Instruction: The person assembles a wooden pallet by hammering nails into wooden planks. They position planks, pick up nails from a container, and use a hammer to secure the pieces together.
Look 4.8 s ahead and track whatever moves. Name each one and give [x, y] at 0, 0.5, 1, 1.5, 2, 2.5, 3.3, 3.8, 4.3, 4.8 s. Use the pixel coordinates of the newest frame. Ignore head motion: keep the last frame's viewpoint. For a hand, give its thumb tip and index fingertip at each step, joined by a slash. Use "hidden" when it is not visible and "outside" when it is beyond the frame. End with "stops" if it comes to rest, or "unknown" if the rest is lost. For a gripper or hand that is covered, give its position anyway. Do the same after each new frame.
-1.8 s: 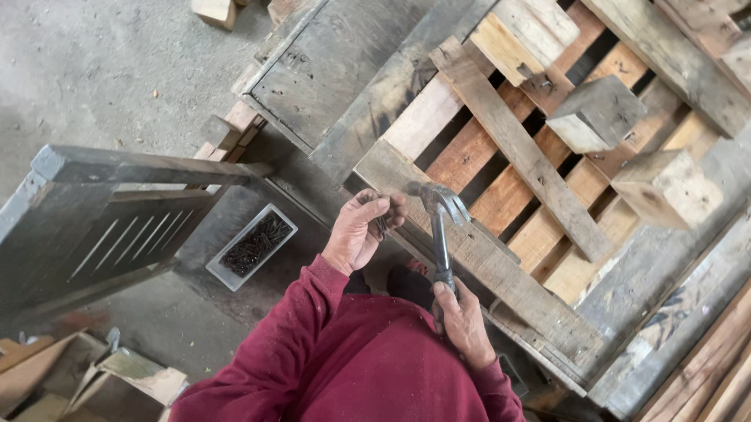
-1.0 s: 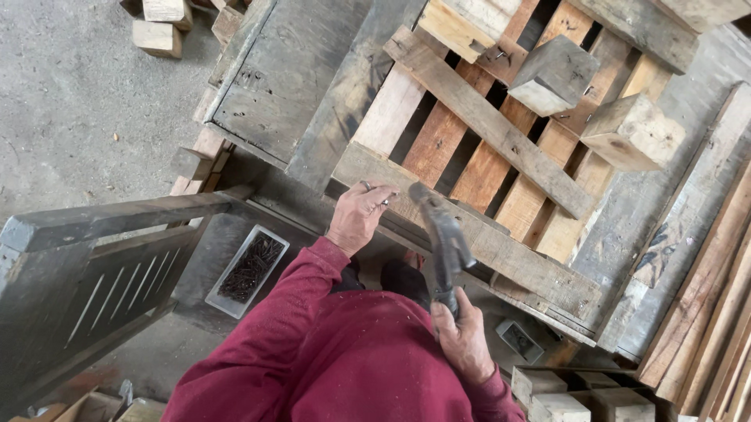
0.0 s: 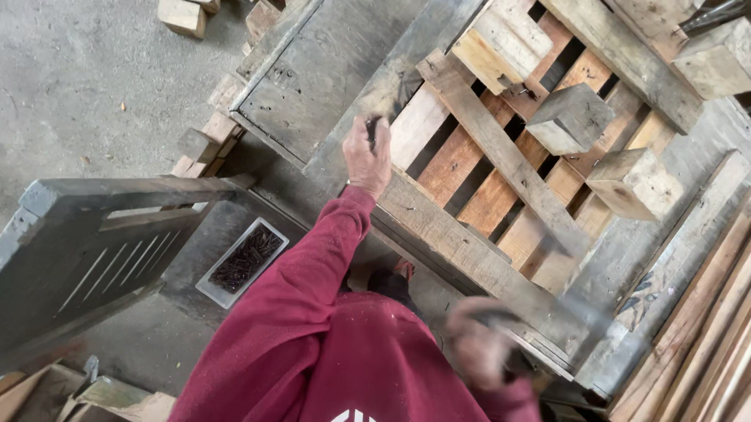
claw hammer with black grip: [552, 319] [494, 282] [485, 280] [468, 278] [510, 247] [479, 251] [479, 322] [483, 354] [478, 347] [478, 365]
handful of nails: [372, 127] [373, 129] [306, 171] hidden hidden hidden [432, 299] [438, 328] [452, 267] [460, 270]
wooden pallet with blocks: [554, 150] [554, 150] [554, 150] [549, 157] [548, 141] [542, 144] [526, 163] stops
left hand: [383, 124]/[380, 125] [379, 121]/[379, 122] [317, 164]/[318, 161] [374, 220]/[378, 234] [405, 223]/[410, 245] [386, 213]/[391, 229] [428, 276]/[432, 275] [431, 304]/[436, 308] [468, 280]/[467, 270] [473, 285]/[481, 280]
right hand: [485, 321]/[480, 299] [456, 295]/[454, 286] [453, 312]/[451, 306] [471, 328]/[477, 331] [522, 289]/[539, 287] [491, 291]/[507, 283] [476, 368]/[483, 359] [469, 395]/[470, 390] [453, 386]/[447, 383] [446, 399]/[439, 400]

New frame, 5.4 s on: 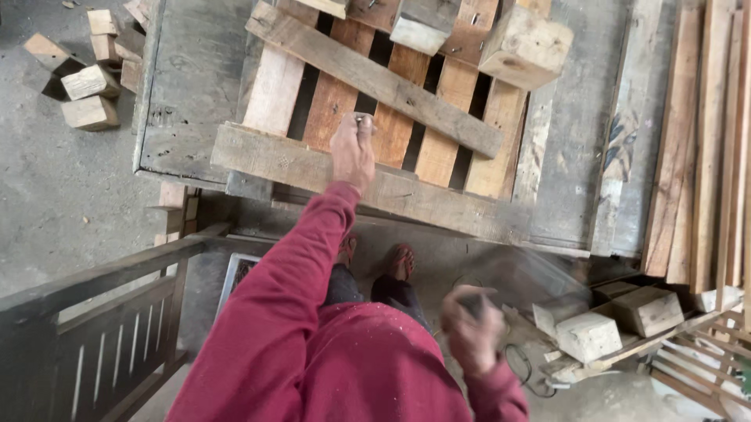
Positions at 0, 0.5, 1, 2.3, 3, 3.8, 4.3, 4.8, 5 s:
claw hammer with black grip: [510, 287] [571, 358] [618, 383] [424, 241] [409, 247] [525, 190] [607, 278] [530, 168] [610, 255]
handful of nails: [360, 122] [368, 121] [358, 120] [316, 216] [320, 199] [298, 149] [292, 159] [283, 154] [281, 156]
left hand: [369, 121]/[370, 126] [373, 119]/[373, 112] [366, 122]/[367, 122] [317, 192]/[318, 194] [350, 194]/[346, 182] [304, 137]/[307, 140] [290, 136]/[302, 142] [283, 140]/[295, 137] [279, 138]/[285, 124]
right hand: [476, 318]/[455, 309] [494, 284]/[495, 287] [480, 300]/[473, 304] [424, 293]/[426, 299] [412, 289]/[413, 293] [488, 272]/[463, 269] [524, 261]/[516, 270] [500, 257]/[480, 264] [511, 267]/[493, 267]

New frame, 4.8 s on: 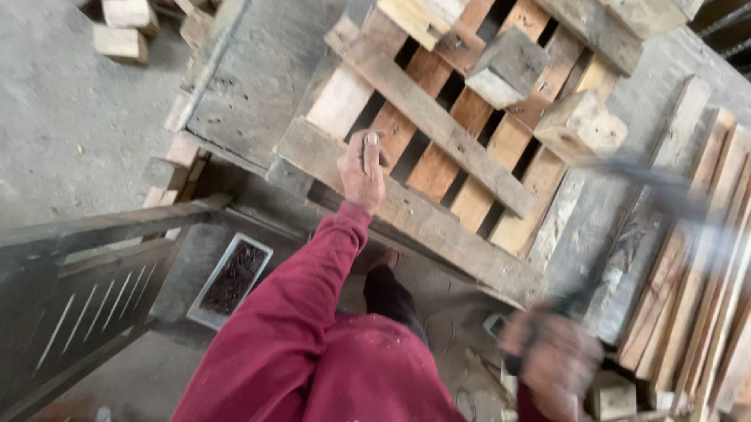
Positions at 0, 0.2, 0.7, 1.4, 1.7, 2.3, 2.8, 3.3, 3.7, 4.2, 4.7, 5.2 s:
claw hammer with black grip: [610, 252] [668, 362] [430, 259] [469, 234] [465, 224] [454, 212] [425, 174] [431, 197] [565, 89] [553, 46] [542, 88] [430, 202]
handful of nails: [365, 150] [361, 151] [365, 139] hidden hidden hidden hidden hidden [474, 23] [481, 21] hidden hidden
left hand: [372, 137]/[381, 137] [369, 134]/[376, 122] [375, 134]/[378, 130] [390, 138]/[378, 137] [386, 162]/[375, 163] [421, 30]/[411, 32] outside [456, 2]/[440, 4] [488, 14]/[491, 27] [497, 11]/[496, 31] [457, 42]/[457, 50] [374, 124]/[378, 137]
right hand: [552, 323]/[526, 322] [559, 336]/[537, 329] [427, 309]/[428, 312] [520, 282]/[516, 258] [521, 272]/[517, 247] [480, 249]/[490, 228] [443, 204]/[459, 211] [452, 229]/[467, 235] [543, 105]/[548, 103] [534, 57]/[539, 54] [530, 106]/[532, 111] [466, 224]/[473, 208]

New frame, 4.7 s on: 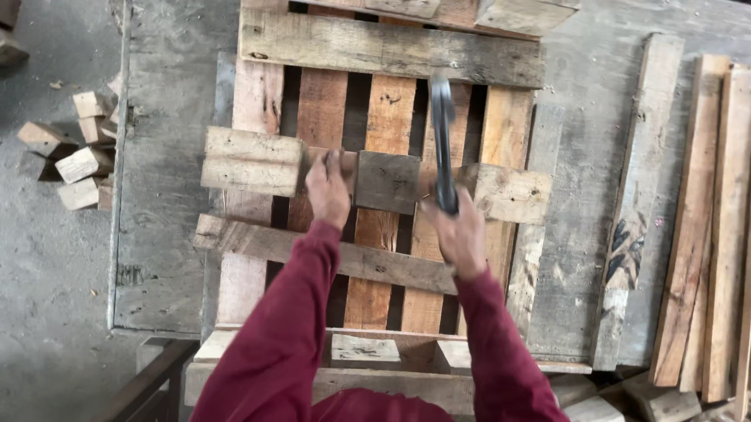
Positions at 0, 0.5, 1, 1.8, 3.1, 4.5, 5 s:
claw hammer with black grip: [444, 158] [380, 305] [378, 313] stops
long weathered wooden plank: [340, 258] [329, 258] [318, 253] [316, 246] [309, 244] [410, 161] [442, 149]
left hand: [337, 152]/[343, 152] [296, 260]/[306, 267] [309, 252]/[317, 259] [310, 242]/[308, 255] [177, 233]/[184, 235] [496, 219]/[489, 171] [498, 212]/[484, 170]
right hand: [427, 204]/[437, 197] [415, 333]/[418, 311] [409, 297]/[413, 257] [401, 311]/[408, 269] [433, 274]/[418, 245] [547, 200]/[549, 190] [551, 192]/[546, 182]

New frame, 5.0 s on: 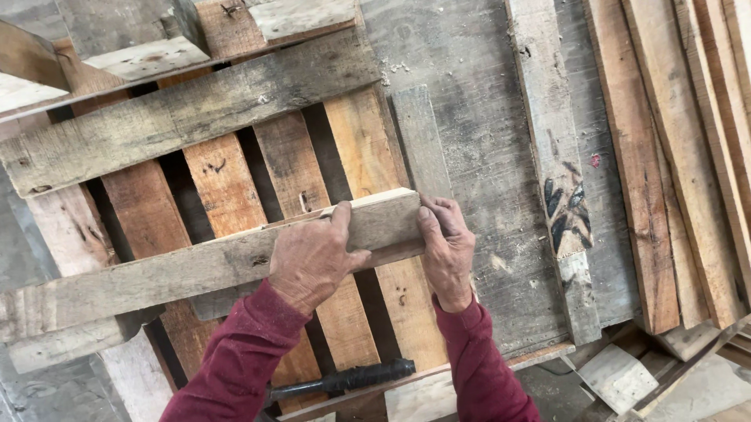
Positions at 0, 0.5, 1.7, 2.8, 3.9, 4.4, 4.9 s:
claw hammer with black grip: [323, 384] [323, 384] [298, 366] [461, 288] [454, 276] [420, 259] [423, 255]
handful of nails: hidden hidden outside [345, 195] [294, 177] [267, 178] [266, 218]
long weathered wooden plank: [211, 265] [177, 287] [96, 346] [157, 283] [142, 274] [142, 274] [146, 266]
left hand: [371, 256]/[340, 208] [372, 254]/[346, 211] [146, 414]/[161, 409] [381, 220]/[387, 212] [293, 176]/[296, 168] [281, 175]/[286, 166] [324, 216]/[315, 204]
right hand: [423, 211]/[418, 195] [420, 209]/[419, 193] [328, 402]/[339, 393] [444, 365]/[449, 351] [447, 343]/[439, 339] [422, 330]/[420, 326] [419, 325]/[422, 327]

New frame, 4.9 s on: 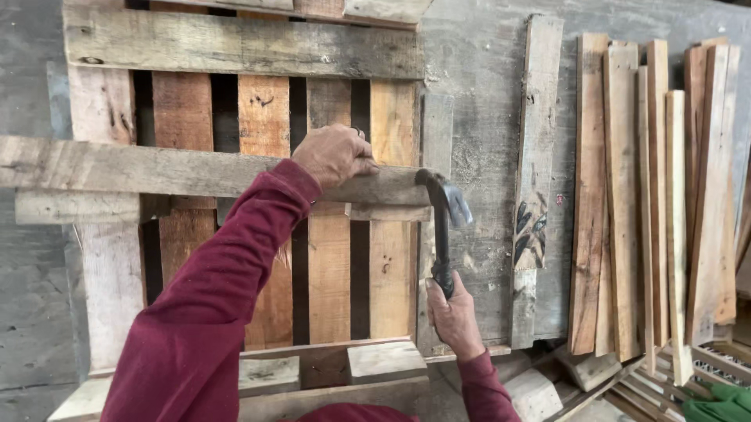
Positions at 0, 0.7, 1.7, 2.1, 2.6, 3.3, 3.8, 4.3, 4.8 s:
claw hammer with black grip: [442, 234] [433, 257] [425, 268] [446, 267] [441, 258] [673, 403] [449, 253] [332, 234] [263, 228]
handful of nails: [340, 158] [333, 204] [350, 186] [353, 179] [312, 129] [310, 123] [313, 120] [199, 141] [57, 166]
long weathered wooden plank: [214, 175] [221, 185] [221, 185] [221, 185] [221, 185] [221, 185] [221, 185] [221, 185] [204, 191]
left hand: [376, 177]/[366, 168] [327, 173]/[338, 159] [380, 196]/[385, 188] [373, 184]/[380, 175] [322, 118]/[321, 121] [313, 115]/[317, 110] [321, 109]/[313, 86] [181, 176]/[186, 172] [95, 162]/[95, 155]
right hand: [436, 285]/[435, 290] [420, 314]/[418, 311] [417, 320]/[414, 317] [444, 320]/[435, 316] [443, 322]/[430, 309] [630, 418]/[614, 355] [428, 286]/[418, 287] [331, 299]/[326, 293] [263, 294]/[269, 295]

